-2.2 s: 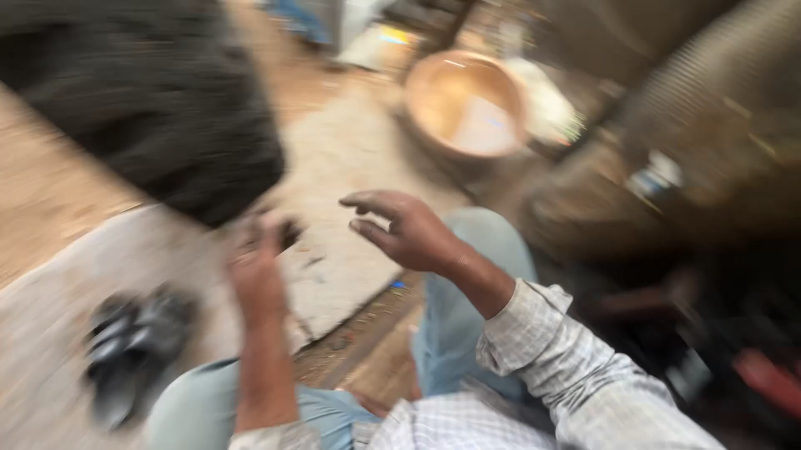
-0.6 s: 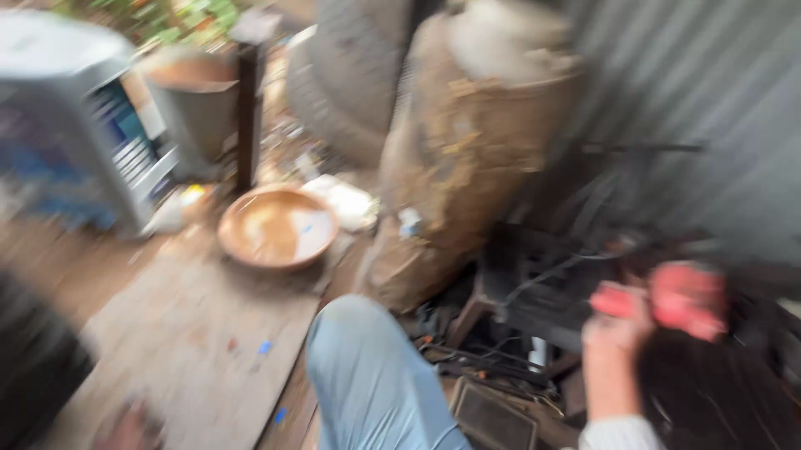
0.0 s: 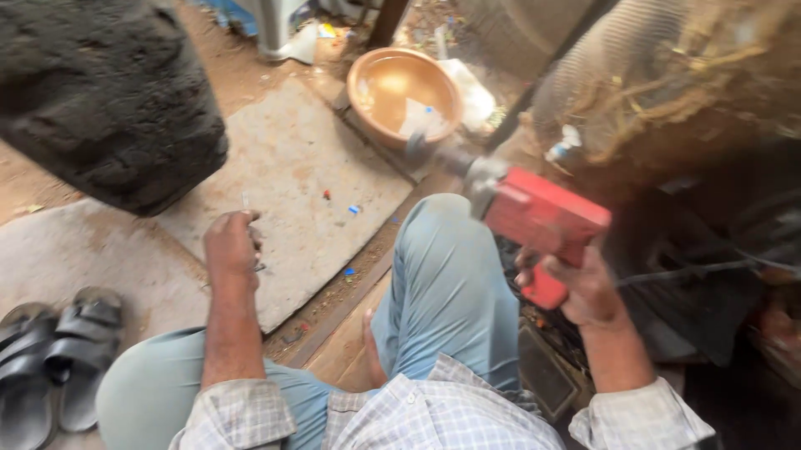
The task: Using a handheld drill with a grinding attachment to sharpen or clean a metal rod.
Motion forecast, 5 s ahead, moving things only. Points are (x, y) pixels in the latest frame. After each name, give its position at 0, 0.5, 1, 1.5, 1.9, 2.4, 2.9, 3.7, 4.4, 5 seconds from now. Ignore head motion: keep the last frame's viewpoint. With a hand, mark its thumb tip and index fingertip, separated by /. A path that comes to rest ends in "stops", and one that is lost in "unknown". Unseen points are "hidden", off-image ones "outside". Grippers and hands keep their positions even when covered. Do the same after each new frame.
red electric drill with grinding attachment: (536, 215) (529, 226) (525, 225) (522, 225) stops
thin metal rod: (253, 238) (383, 206) (411, 209) (411, 208) (414, 208) (416, 208) (412, 207) (417, 207) stops
left hand: (248, 212)/(259, 214) (385, 204)/(396, 203) (410, 209)/(415, 216) (412, 209)/(421, 214) (414, 209)/(420, 213) (416, 209)/(421, 212) (414, 208)/(419, 212) (418, 209)/(423, 212) stops
right hand: (555, 261)/(536, 246) (581, 243)/(534, 248) (571, 233)/(534, 244) stops

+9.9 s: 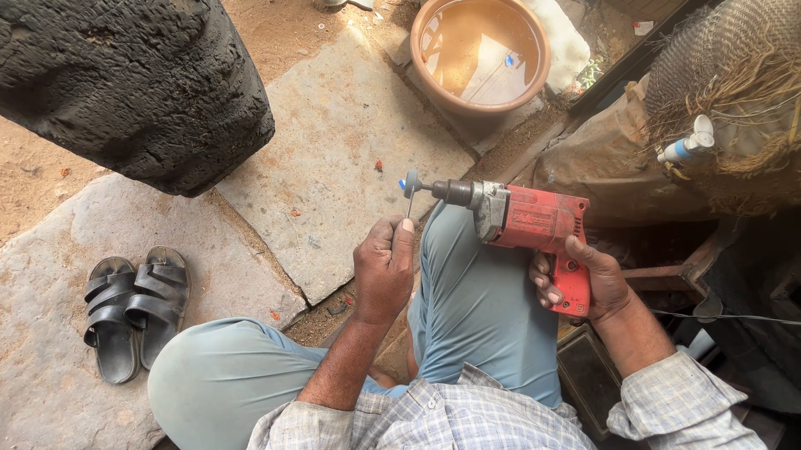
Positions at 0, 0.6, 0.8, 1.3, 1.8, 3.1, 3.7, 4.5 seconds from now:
right hand: (578, 239)/(544, 261) (579, 238)/(546, 261) (578, 238)/(546, 262) (579, 237)/(535, 248) (580, 237)/(535, 246) (579, 238)/(541, 255) (581, 239)/(548, 262) (580, 239)/(547, 261)

